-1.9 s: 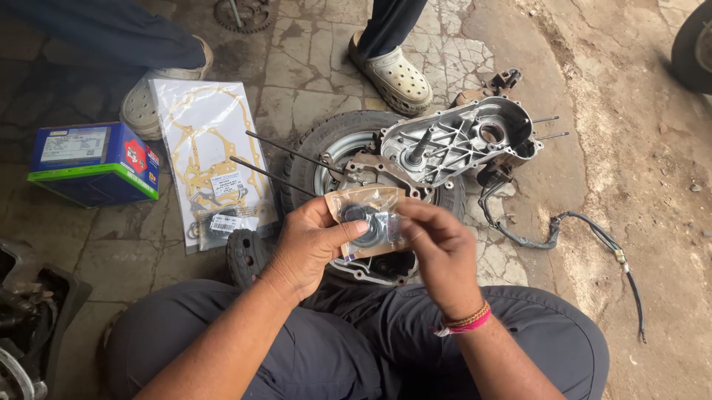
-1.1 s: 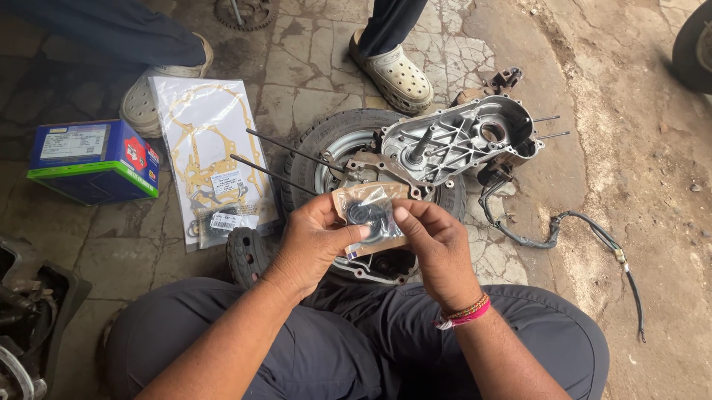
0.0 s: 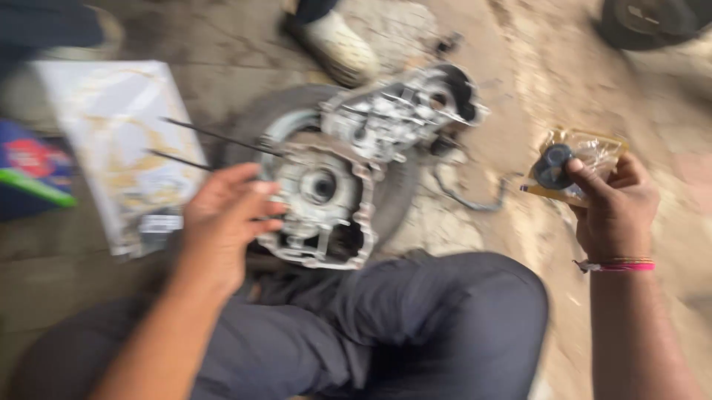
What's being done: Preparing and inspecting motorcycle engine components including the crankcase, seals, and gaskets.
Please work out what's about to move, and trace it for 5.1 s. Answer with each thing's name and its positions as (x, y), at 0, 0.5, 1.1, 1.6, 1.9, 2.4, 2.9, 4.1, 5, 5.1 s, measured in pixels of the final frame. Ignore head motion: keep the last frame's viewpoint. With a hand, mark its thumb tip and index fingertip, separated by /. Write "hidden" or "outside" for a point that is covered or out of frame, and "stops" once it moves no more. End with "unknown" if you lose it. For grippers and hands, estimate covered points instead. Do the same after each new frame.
small black oil seal ring: (322, 188) (322, 188) (322, 188) (319, 190) (323, 190) (329, 166) stops
crankcase half with two long studs: (319, 203) (319, 203) (300, 206) (297, 209) (301, 207) (307, 202) stops
left hand: (260, 189)/(256, 170) (263, 184)/(257, 167) (288, 157)/(276, 137) (281, 165)/(270, 151) (285, 171)/(273, 155) (326, 179)/(325, 168) (326, 178)/(330, 177) (334, 183)/(322, 142) (327, 176)/(325, 161) (318, 171)/(325, 174)
right hand: (571, 163)/(586, 142) (536, 308)/(530, 302) (489, 197)/(493, 182) (323, 195)/(321, 180) (325, 194)/(327, 185) (337, 171)/(335, 160) (323, 197)/(327, 158) (354, 170)/(332, 160) (346, 172)/(329, 170) (341, 183)/(325, 171)

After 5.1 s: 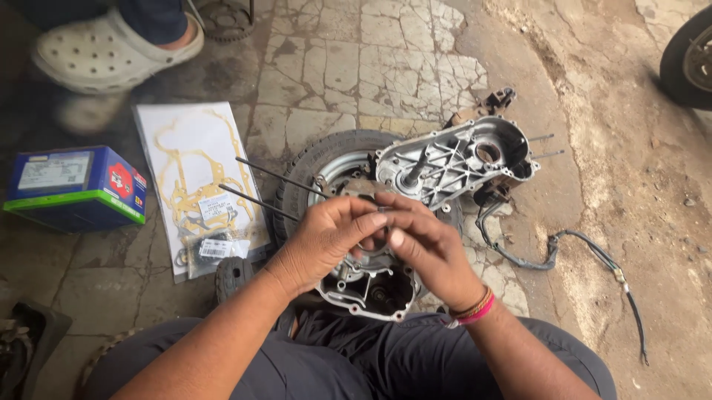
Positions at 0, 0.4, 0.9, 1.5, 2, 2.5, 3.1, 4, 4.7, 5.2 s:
small black oil seal ring: (384, 214) (380, 222) (385, 221) (394, 221) (384, 230) (385, 229) (398, 217) (407, 220) (409, 256) (409, 257)
crankcase half with two long studs: (369, 253) (369, 253) (369, 253) (369, 253) (369, 253) (369, 253) (375, 241) (381, 257) (380, 253) (390, 264)
left hand: (376, 219)/(380, 220) (381, 238)/(379, 218) (389, 240)/(384, 212) (357, 219)/(345, 175) (300, 198)/(281, 159) (314, 206)/(297, 167) (327, 198)/(304, 149) (344, 224)/(315, 219) (347, 222)/(318, 219) (400, 279)/(399, 256)
right hand: (397, 233)/(381, 218) (423, 211)/(377, 226) (392, 228)/(380, 215) (399, 228)/(394, 214) (379, 245)/(384, 222) (379, 245)/(383, 225) (388, 230)/(402, 205) (408, 232)/(407, 219) (404, 270)/(415, 253) (413, 270)/(405, 258)

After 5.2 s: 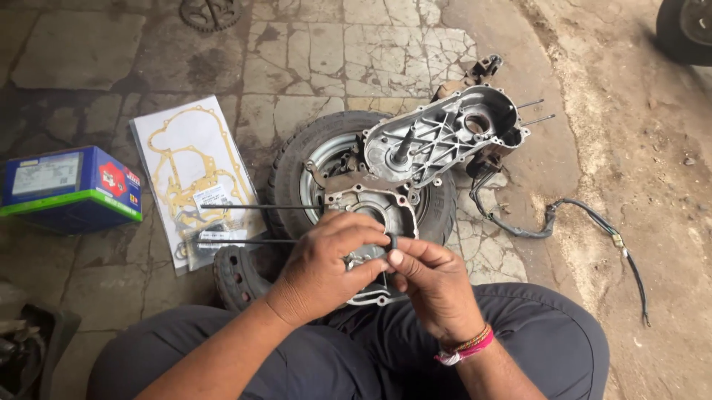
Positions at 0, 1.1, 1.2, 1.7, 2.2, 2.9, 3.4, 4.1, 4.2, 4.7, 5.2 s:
small black oil seal ring: (392, 241) (384, 254) (385, 254) (375, 231) (313, 205) (226, 168) (143, 142) (356, 204) (362, 213) (346, 201) (338, 196)
small tin of red grease: hidden hidden hidden hidden (40, 54) (40, 54) (234, 91) (363, 261) (364, 265) (359, 257) (356, 254)
round translucent grease tin lid: hidden hidden hidden hidden hidden (146, 91) (236, 89) (378, 256) (380, 263) (460, 201) (425, 231)
left hand: (384, 263)/(381, 240) (384, 274)/(379, 261) (382, 273)/(379, 261) (377, 249)/(373, 238) (316, 219)/(304, 181) (250, 184)/(235, 167) (244, 179)/(149, 142) (386, 284)/(352, 205) (381, 293)/(357, 213) (371, 283)/(342, 200) (370, 280)/(335, 196)
right hand: (399, 254)/(391, 243) (402, 244)/(383, 242) (399, 241)/(384, 248) (401, 214)/(383, 220) (421, 198)/(409, 200) (343, 159)/(340, 147) (220, 148)/(226, 27) (365, 291)/(372, 222) (369, 299)/(372, 231) (460, 229)/(442, 185) (422, 256)/(425, 217)

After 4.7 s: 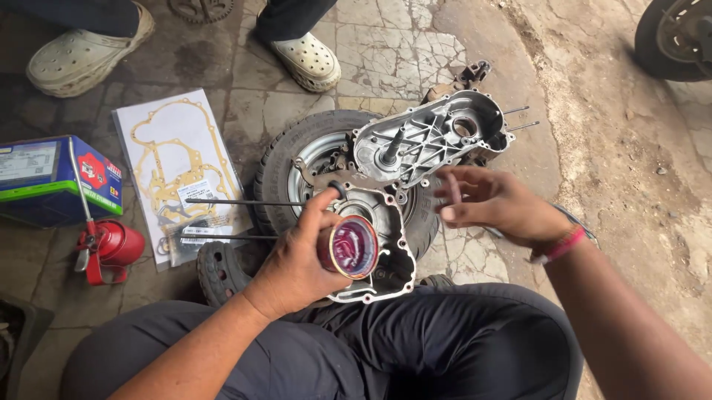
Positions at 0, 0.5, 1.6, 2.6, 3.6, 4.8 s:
small tin of red grease: (348, 248) (345, 244) (352, 253) (345, 245) (338, 252) (419, 220)
round translucent grease tin lid: (452, 193) (414, 225) (425, 221) (424, 224) (354, 248) (438, 216)
left hand: (360, 274)/(332, 188) (359, 271)/(326, 184) (364, 282)/(339, 193) (358, 271)/(327, 187) (362, 273)/(334, 187) (393, 280)/(339, 181)
right hand: (451, 221)/(434, 177) (411, 249)/(415, 210) (388, 285)/(352, 262) (431, 251)/(417, 214) (365, 286)/(369, 217) (429, 219)/(469, 145)

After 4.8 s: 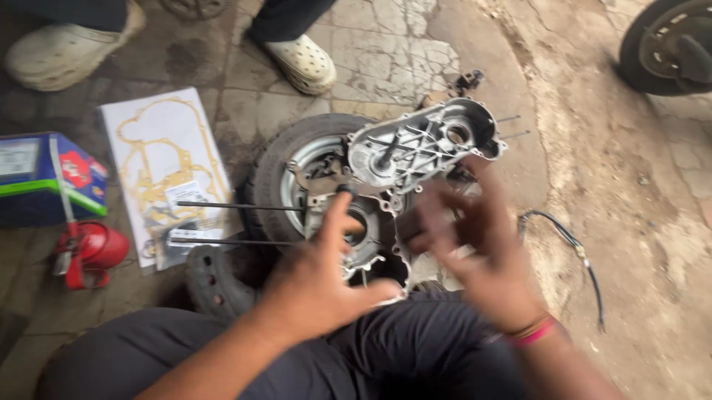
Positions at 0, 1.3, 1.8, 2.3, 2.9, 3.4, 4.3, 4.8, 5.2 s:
small black oil seal ring: (346, 191) (366, 252) (367, 254) (368, 255) (367, 255) (367, 257) (367, 254) (366, 257) (361, 261)
small tin of red grease: (419, 231) (513, 290) stops
round translucent grease tin lid: (437, 228) (514, 288) stops
left hand: (391, 289)/(340, 190) (361, 271)/(359, 256) (366, 270)/(364, 261) (367, 269)/(364, 262) (369, 274)/(363, 264) (366, 272)/(363, 264) stops
right hand: (427, 230)/(467, 158) (388, 274)/(380, 238) (382, 276)/(375, 242) (372, 283)/(374, 246) (375, 282)/(373, 246) (378, 282)/(370, 248) (378, 281)/(367, 246) (378, 285)/(367, 251) (375, 288)/(361, 251)

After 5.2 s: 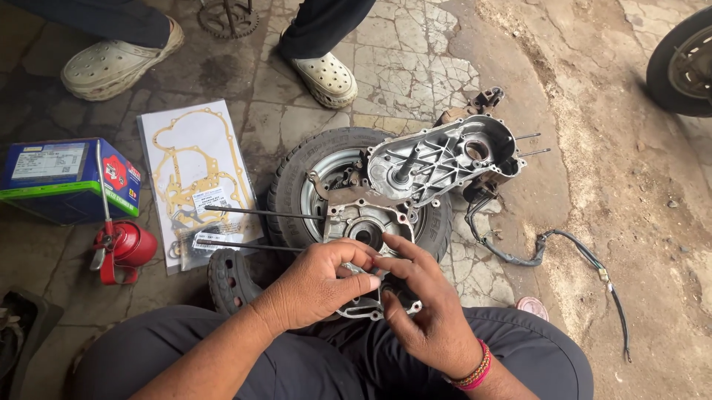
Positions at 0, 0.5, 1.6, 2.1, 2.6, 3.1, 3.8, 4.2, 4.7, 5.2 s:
small black oil seal ring: (376, 270) (377, 269) (384, 268) (382, 265) (380, 262) (379, 252) (382, 253) (385, 261) (389, 266) (391, 246)
left hand: (376, 282)/(376, 273) (376, 284)/(375, 276) (359, 282)/(386, 273) (358, 282)/(384, 275) (356, 278)/(388, 265) (350, 267)/(382, 254) (356, 276)/(384, 255) (358, 292)/(386, 267) (358, 295)/(385, 271) (356, 297)/(387, 249)
right hand: (389, 298)/(377, 261) (389, 295)/(382, 260) (392, 281)/(405, 231) (399, 290)/(387, 254) (396, 292)/(379, 257) (396, 295)/(381, 249) (401, 287)/(384, 241) (406, 289)/(388, 254) (408, 287)/(390, 258) (414, 294)/(390, 266)

